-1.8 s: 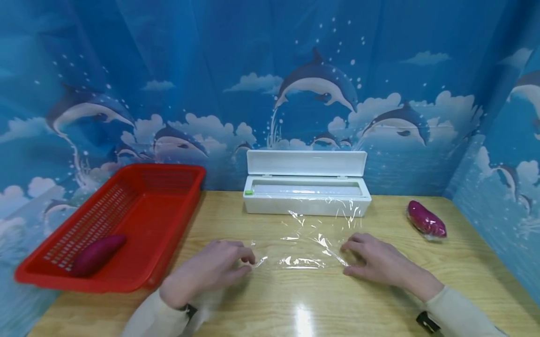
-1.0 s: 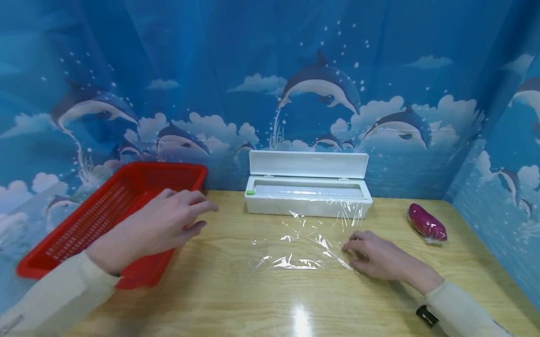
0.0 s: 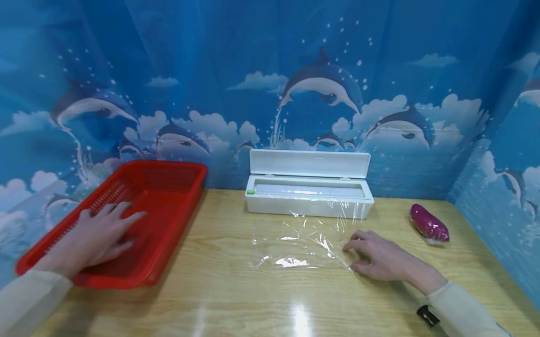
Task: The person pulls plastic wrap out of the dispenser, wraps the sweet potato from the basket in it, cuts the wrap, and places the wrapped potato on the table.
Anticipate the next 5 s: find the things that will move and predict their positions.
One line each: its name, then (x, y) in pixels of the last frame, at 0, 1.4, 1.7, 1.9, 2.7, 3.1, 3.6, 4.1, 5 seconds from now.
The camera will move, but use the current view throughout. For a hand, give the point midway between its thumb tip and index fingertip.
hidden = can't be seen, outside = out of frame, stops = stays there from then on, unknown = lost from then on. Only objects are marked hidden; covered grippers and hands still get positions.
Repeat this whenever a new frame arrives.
purple sweet potato: hidden (99, 252) (103, 245) (109, 229) (132, 213) (149, 211) (180, 214) (206, 212) (260, 219)
left hand: (137, 233) (116, 247) (118, 244) (124, 233) (152, 215) (168, 213) (195, 218) (218, 218) (271, 223)

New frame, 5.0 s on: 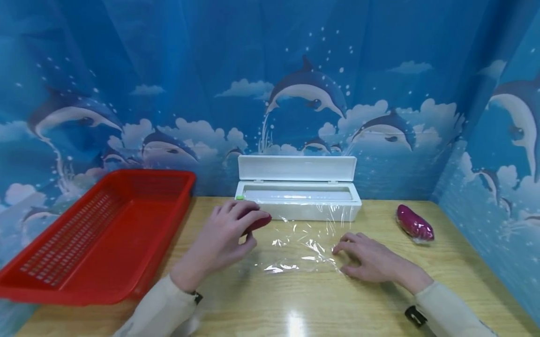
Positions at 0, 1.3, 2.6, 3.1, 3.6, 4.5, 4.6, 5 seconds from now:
purple sweet potato: (249, 224) (298, 247) (295, 257) (295, 257) outside (298, 229) stops
clear plastic wrap sheet: (295, 248) (295, 248) (300, 246) (298, 249) (298, 249) (302, 246) (302, 246) (302, 219)
left hand: (260, 228) (312, 246) (247, 277) (247, 275) outside (261, 272) (258, 271) (255, 215)
right hand: (337, 262) (335, 266) (351, 279) (354, 280) (354, 278) (354, 260) (354, 258) (350, 225)

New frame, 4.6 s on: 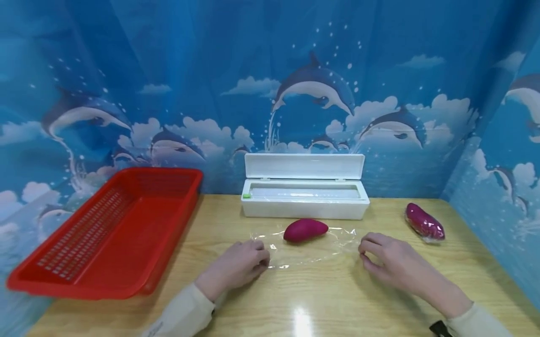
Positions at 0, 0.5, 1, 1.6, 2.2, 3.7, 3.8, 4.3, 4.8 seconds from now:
clear plastic wrap sheet: (309, 244) (308, 217) (307, 223) (304, 222) (304, 227) (304, 227) (304, 227) (304, 227) (307, 235)
green slide cutter: (246, 196) (246, 196) (246, 196) (246, 196) (246, 196) hidden hidden hidden (363, 197)
left hand: (265, 269) (262, 213) (305, 225) (295, 226) (260, 195) (257, 197) (256, 197) (272, 206) (287, 234)
right hand: (361, 257) (357, 224) (312, 228) (306, 223) (297, 213) unknown

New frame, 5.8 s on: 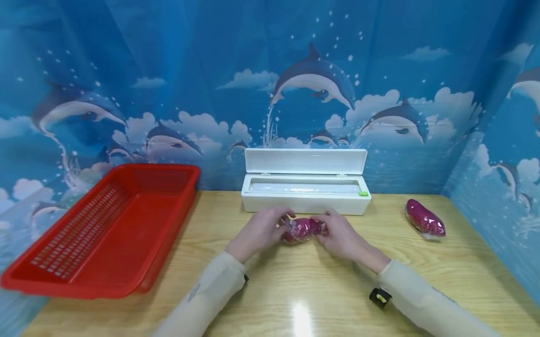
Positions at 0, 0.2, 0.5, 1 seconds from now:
left hand: (292, 224) (292, 223) (298, 233) unknown

